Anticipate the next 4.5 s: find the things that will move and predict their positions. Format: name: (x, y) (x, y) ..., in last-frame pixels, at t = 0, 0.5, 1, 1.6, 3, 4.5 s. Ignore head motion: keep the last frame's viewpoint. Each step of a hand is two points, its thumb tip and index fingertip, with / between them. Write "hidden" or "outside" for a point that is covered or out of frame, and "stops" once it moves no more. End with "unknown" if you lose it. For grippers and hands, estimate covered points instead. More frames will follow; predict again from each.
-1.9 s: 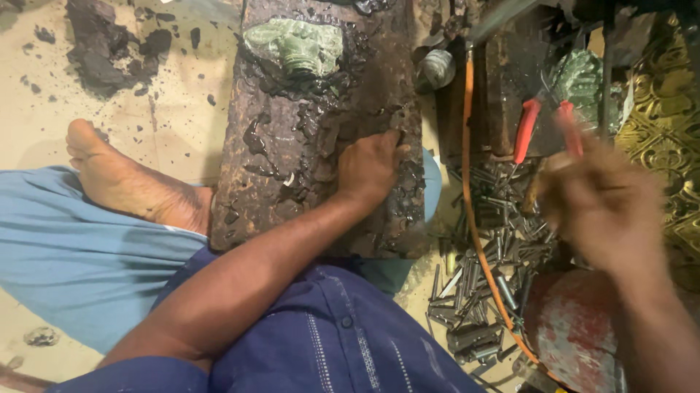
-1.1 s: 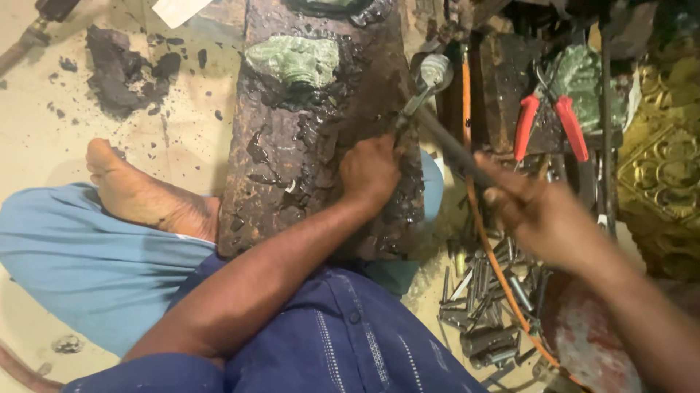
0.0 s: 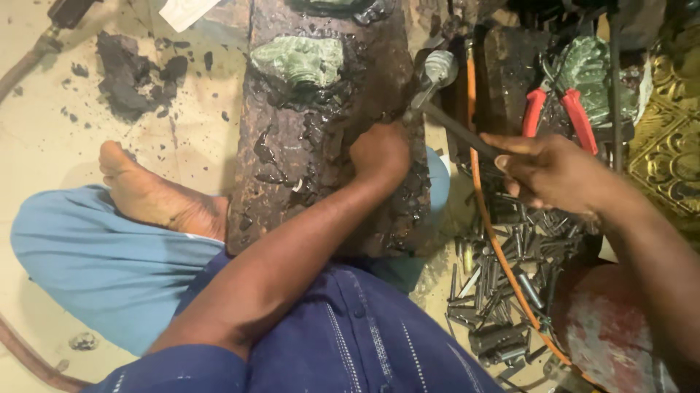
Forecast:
small hammer with black handle: (470, 140) (479, 123) (491, 115) (471, 134) (526, 123) (603, 209)
small steel chisel: (404, 122) hidden hidden (404, 129) (349, 114) (416, 178)
left hand: (397, 134)/(397, 142) (396, 134)/(394, 141) (400, 129)/(398, 138) (392, 133)/(391, 139) (366, 127)/(356, 127) (413, 189)/(409, 180)
right hand: (501, 166)/(491, 144) (516, 153)/(504, 155) (525, 144)/(516, 143) (513, 159)/(500, 146) (538, 171)/(541, 136) (539, 276)/(524, 237)

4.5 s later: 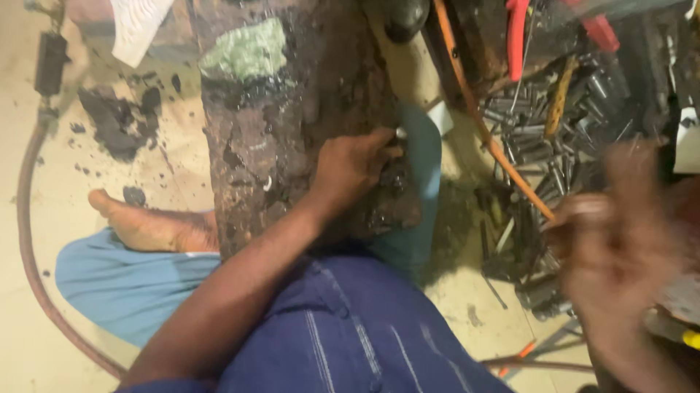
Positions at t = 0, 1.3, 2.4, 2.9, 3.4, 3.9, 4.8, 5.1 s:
small hammer with black handle: (629, 115) (618, 162) (546, 196) (495, 201) (436, 205) (433, 204) (437, 214) (460, 208)
small steel chisel: (396, 138) (398, 144) (375, 142) (392, 143) (379, 135) (386, 142) (390, 148) (388, 148)
left hand: (395, 151)/(390, 142) (397, 157)/(395, 144) (355, 168)/(385, 140) (389, 150)/(403, 129) (379, 147)/(367, 136) (384, 161)/(381, 149) (378, 162)/(386, 145) (376, 162)/(383, 145)
right hand: (556, 218)/(534, 174) (556, 244)/(545, 228) (519, 248)/(552, 216) (477, 251)/(504, 211) (438, 250)/(454, 210) (439, 252)/(455, 211) (439, 258)/(457, 222) (446, 256)/(468, 224)

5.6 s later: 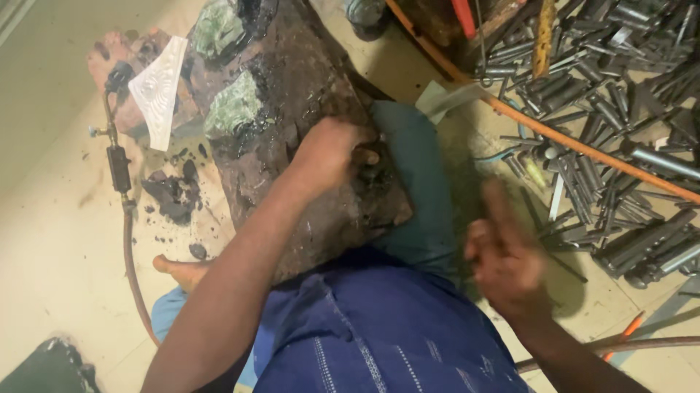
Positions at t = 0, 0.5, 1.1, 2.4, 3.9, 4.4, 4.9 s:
small hammer with black handle: (474, 177) (487, 166) (527, 156) (455, 128) (493, 110) (490, 181) (491, 183)
small steel chisel: (375, 143) (370, 145) (305, 121) (273, 109) (284, 148) (308, 128) (409, 131)
left hand: (370, 160)/(370, 144) (370, 157)/(373, 143) (311, 126)/(310, 121) (283, 109)/(268, 118) (300, 154)/(302, 153) (331, 134)/(328, 128) (413, 146)/(412, 124)
right hand: (470, 234)/(486, 189) (482, 222)/(494, 177) (513, 218)/(539, 169) (468, 181)/(472, 130) (495, 180)/(508, 117) (499, 202)/(496, 164) (492, 206)/(498, 166)

